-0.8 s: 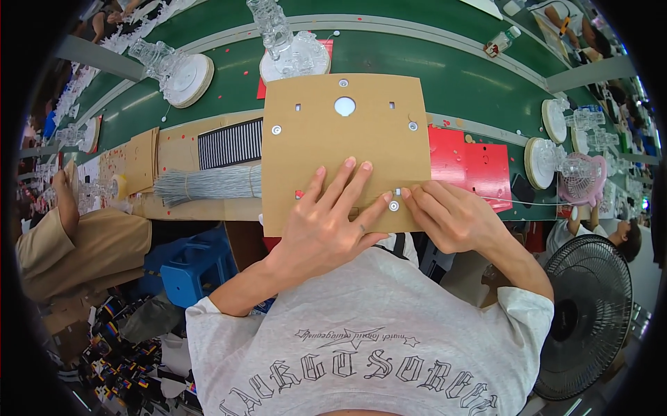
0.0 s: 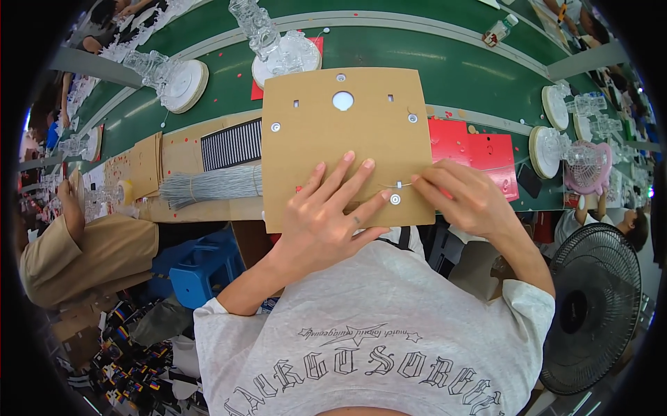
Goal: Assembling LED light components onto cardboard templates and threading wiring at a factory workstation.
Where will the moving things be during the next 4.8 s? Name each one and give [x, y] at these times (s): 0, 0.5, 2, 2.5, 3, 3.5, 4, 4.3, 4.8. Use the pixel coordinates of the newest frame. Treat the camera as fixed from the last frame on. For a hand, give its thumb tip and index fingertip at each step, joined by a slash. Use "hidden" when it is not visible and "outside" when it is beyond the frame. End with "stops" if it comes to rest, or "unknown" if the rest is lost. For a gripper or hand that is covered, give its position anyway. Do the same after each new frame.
brown cardboard template with holes: [346, 150] [350, 143] [396, 146] [396, 140] [402, 139] [408, 136] [411, 135] [410, 139] [418, 136]
thin silver wire: [482, 177] [491, 171] [473, 181] [477, 184] [486, 171] [490, 172] [490, 170] [489, 174] [494, 172]
left hand: [378, 229]/[389, 192] [384, 192]/[372, 163] [350, 178]/[345, 173] [350, 166]/[306, 109] [363, 186]/[327, 118] [372, 186]/[336, 119] [373, 185]/[339, 118] [371, 190]/[339, 122] [382, 189]/[349, 118]
right hand: [436, 205]/[419, 180] [427, 198]/[414, 176] [379, 198]/[368, 177] [387, 176]/[374, 165] [410, 183]/[389, 175] [413, 198]/[390, 181] [412, 190]/[400, 178] [418, 201]/[398, 183] [428, 193]/[412, 177]

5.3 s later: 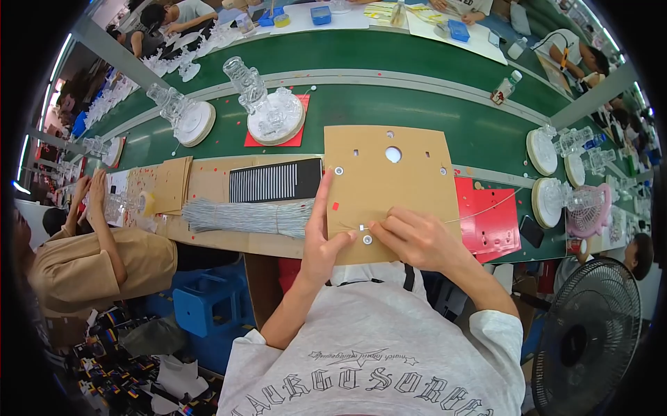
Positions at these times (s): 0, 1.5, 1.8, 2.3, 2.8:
brown cardboard template with holes: [390, 193] [399, 205] [397, 216] [392, 233] [395, 235]
thin silver wire: [459, 218] [453, 234] [460, 245] [461, 268] [466, 270]
left hand: [353, 234]/[331, 171] [400, 264]/[429, 234] [396, 282]/[416, 238] [409, 256]/[427, 210] [417, 251]/[431, 208]
right hand: [389, 244]/[374, 226] [507, 213]/[495, 200] [549, 170]/[542, 153] [467, 220]/[455, 209] [460, 222]/[452, 211]

